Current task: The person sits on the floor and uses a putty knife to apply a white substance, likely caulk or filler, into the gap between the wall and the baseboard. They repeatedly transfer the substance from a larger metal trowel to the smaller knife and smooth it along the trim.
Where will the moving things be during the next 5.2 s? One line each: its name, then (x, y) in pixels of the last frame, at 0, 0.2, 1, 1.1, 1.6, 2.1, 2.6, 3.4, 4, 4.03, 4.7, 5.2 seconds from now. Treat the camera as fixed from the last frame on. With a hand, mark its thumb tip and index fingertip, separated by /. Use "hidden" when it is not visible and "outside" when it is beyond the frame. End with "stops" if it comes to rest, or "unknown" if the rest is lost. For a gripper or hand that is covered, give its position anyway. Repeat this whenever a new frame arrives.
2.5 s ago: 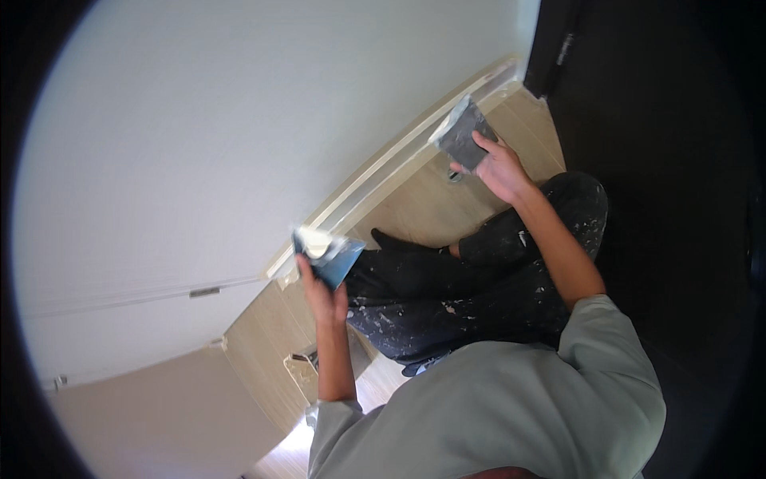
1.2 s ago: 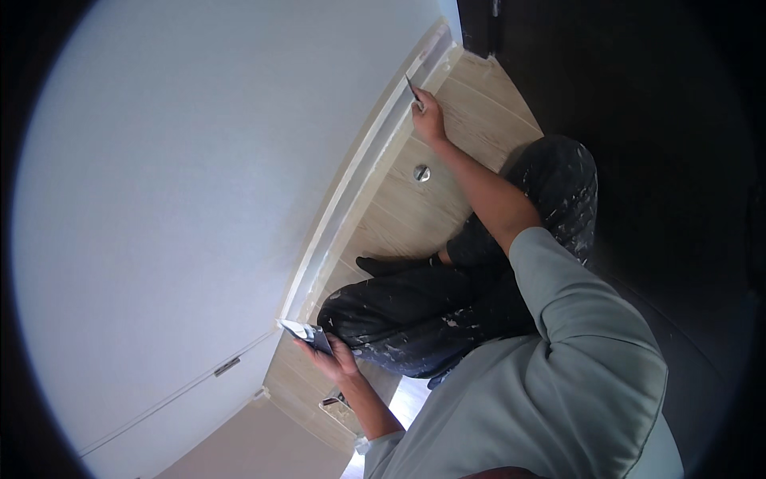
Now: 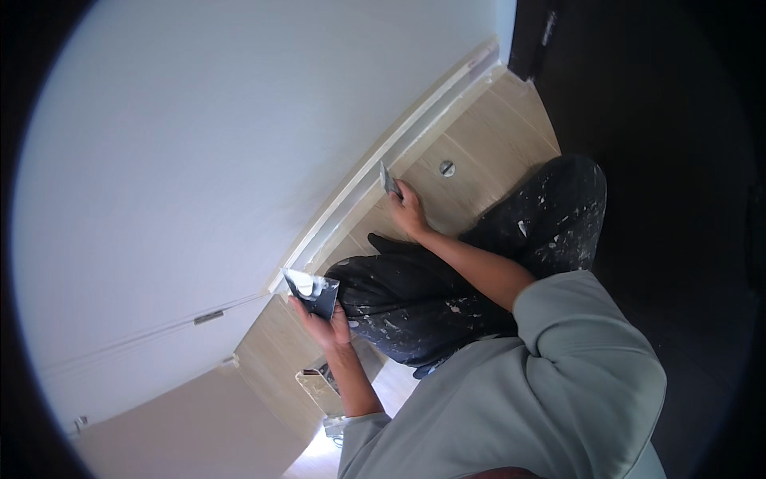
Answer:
small dark putty scraper: (388, 180) (400, 197) (441, 111) (464, 94) (472, 82) (451, 99) (413, 138) (375, 182) (402, 262) (403, 256) (474, 81) (467, 80)
wide blue steel filler blade: (312, 293) (350, 264) (360, 249) (335, 268) (320, 313) (320, 314) (323, 310) (327, 302) (389, 256) (387, 258) (336, 307) (335, 310)
left hand: (291, 296)/(301, 280) (313, 263)/(335, 250) (320, 245)/(340, 230) (304, 269)/(319, 252) (300, 313)/(307, 300) (302, 309)/(308, 300) (303, 306)/(309, 297) (303, 309)/(312, 293) (359, 253)/(384, 238) (356, 254)/(382, 238) (312, 311)/(322, 293) (310, 313)/(322, 295)
right hand: (392, 194)/(392, 181) (409, 210)/(396, 193) (455, 128)/(438, 108) (467, 107)/(463, 88) (471, 92)/(474, 81) (445, 115)/(454, 95) (407, 157)/(415, 133) (381, 200)/(379, 185) (431, 273)/(402, 277) (430, 262)/(398, 267) (477, 94)/(474, 74) (468, 94)/(469, 74)

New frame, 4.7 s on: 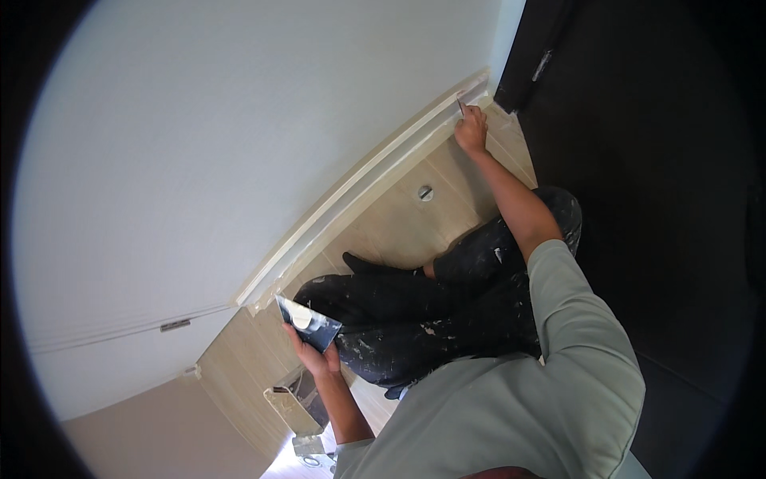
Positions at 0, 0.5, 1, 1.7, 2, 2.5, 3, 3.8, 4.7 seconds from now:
small dark putty scraper: (461, 109) (454, 107) (433, 127) (389, 167) (371, 186) (343, 214) (330, 232) (372, 233) (341, 210)
wide blue steel filler blade: (309, 323) (307, 327) (309, 326) (312, 323) (315, 324) (316, 321) (317, 316) (336, 306) (329, 323)
left hand: (284, 327)/(295, 309) (283, 328)/(295, 310) (284, 325)/(294, 308) (286, 328)/(297, 310) (288, 326)/(300, 307) (288, 325)/(301, 306) (288, 321)/(302, 301) (302, 304)/(322, 289) (299, 329)/(315, 308)
right hand: (462, 122)/(462, 102) (454, 121)/(457, 101) (432, 142)/(437, 117) (390, 183)/(390, 155) (374, 202)/(371, 173) (346, 229)/(341, 203) (349, 243)/(329, 229) (399, 236)/(371, 232) (353, 225)/(338, 203)

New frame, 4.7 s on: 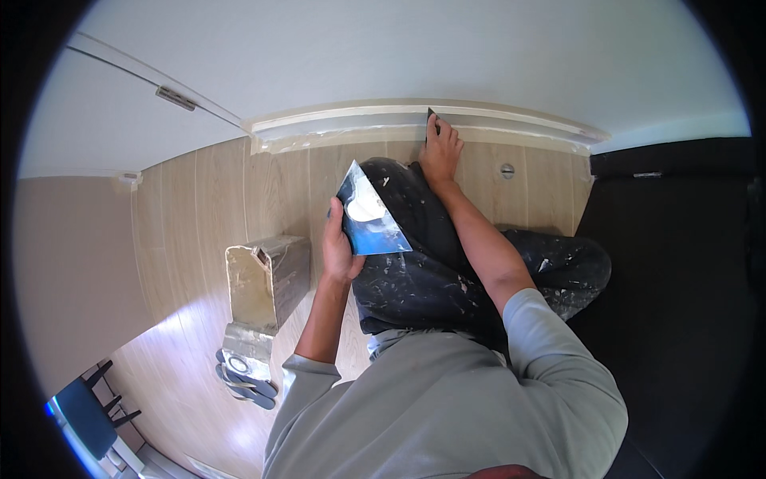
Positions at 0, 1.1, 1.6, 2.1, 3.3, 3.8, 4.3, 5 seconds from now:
small dark putty scraper: (431, 123) (431, 192) (553, 147) (568, 140) (487, 164) (552, 198) (574, 201) (564, 235)
wide blue steel filler blade: (370, 216) (398, 207) (349, 200) (335, 201) (375, 187) (529, 154) (546, 219) (521, 213)
left hand: (331, 200)/(363, 190) (361, 180)/(399, 178) (321, 186)/(346, 177) (313, 184)/(330, 175) (338, 176)/(362, 158) (515, 158)/(501, 173) (545, 210)/(525, 220) (512, 173)/(535, 188)
right hand: (429, 143)/(435, 116) (448, 218)/(423, 204) (548, 153)/(550, 148) (559, 142)/(568, 140) (495, 164)/(492, 160) (563, 207)/(561, 191) (589, 213)/(584, 196) (558, 260)/(559, 256)

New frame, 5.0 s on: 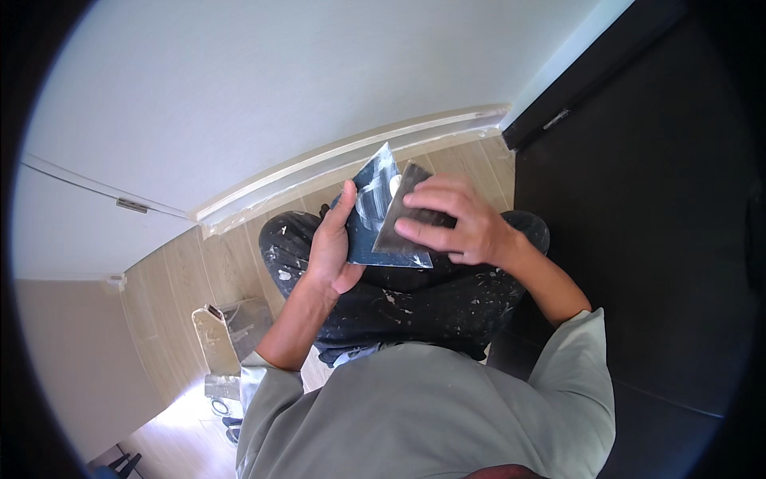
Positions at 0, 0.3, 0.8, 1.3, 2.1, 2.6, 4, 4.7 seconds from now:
small dark putty scraper: (414, 213) (447, 155) (436, 154) (452, 159) (497, 136) (496, 126) (479, 128) (491, 140)
wide blue steel filler blade: (378, 212) (371, 206) (344, 177) (369, 178) (262, 253) (255, 244) stops
left hand: (349, 182)/(388, 186) (323, 179)/(361, 174) (340, 215)/(337, 156) (374, 203)/(369, 162) (242, 236)/(256, 231) stops
right hand: (430, 239)/(404, 233) (460, 170)/(442, 141) (465, 143)/(431, 150) (480, 147)/(450, 151) (491, 141)/(496, 137) (488, 131)/(498, 128) (470, 135)/(479, 126) (482, 143)/(490, 138)

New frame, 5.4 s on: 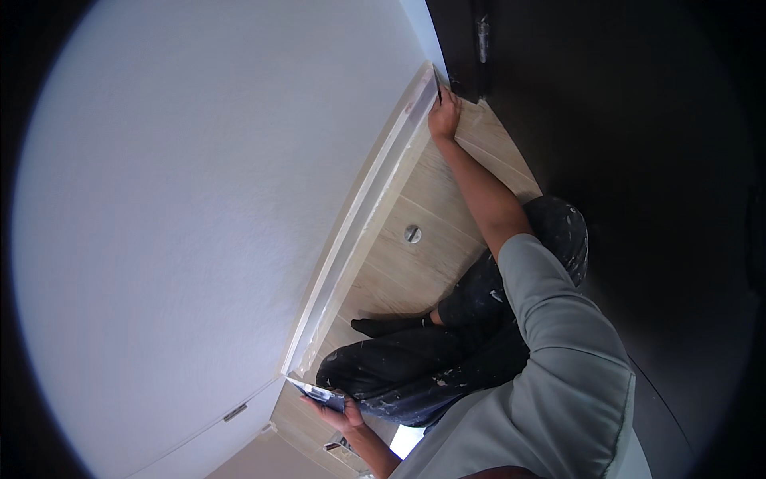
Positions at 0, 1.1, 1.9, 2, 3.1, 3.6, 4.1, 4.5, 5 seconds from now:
small dark putty scraper: (437, 85) (421, 115) (354, 311) (361, 412) (314, 437) (339, 297) (446, 100) (443, 85) (440, 77)
wide blue steel filler blade: (318, 394) (318, 393) (339, 355) (341, 365) (307, 443) (316, 360) (317, 388) stops
left hand: (303, 398)/(308, 389) (301, 395)/(307, 386) (305, 361)/(323, 344) (304, 361)/(328, 351) (327, 458)/(291, 428) (310, 375)/(307, 360) (305, 397)/(306, 383) stops
right hand: (438, 100)/(441, 85) (420, 139)/(421, 115) (371, 326)/(343, 311) (382, 410)/(343, 422) (311, 436)/(308, 433) (349, 291)/(334, 291) (444, 115)/(445, 101) (444, 98)/(446, 85) (439, 93)/(444, 78)

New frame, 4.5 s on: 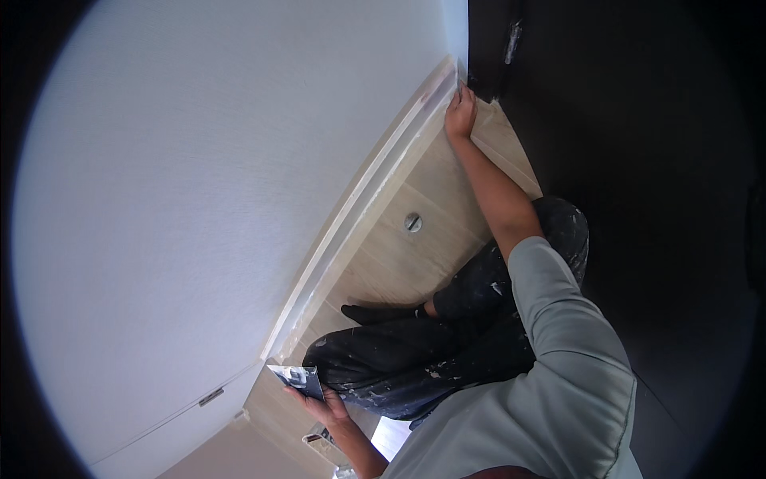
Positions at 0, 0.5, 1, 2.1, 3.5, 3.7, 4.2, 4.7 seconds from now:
small dark putty scraper: (458, 81) (456, 74) (449, 92) (372, 361) (365, 261) (448, 114) (463, 84) (459, 77)
wide blue steel filler blade: (298, 380) (298, 382) (298, 380) (351, 346) (319, 358) (300, 363) (300, 384) (298, 387)
left hand: (286, 388)/(288, 372) (286, 389)/(288, 374) (284, 387)/(287, 371) (314, 338)/(341, 328) (313, 383)/(301, 355) (280, 376)/(285, 355) (288, 389)/(293, 377) (286, 391)/(291, 379)
right hand: (457, 94)/(461, 81) (453, 89)/(459, 75) (444, 100)/(448, 82) (401, 356)/(358, 370) (383, 258)/(367, 261) (440, 128)/(439, 118) (460, 99)/(463, 92) (457, 91)/(459, 82)

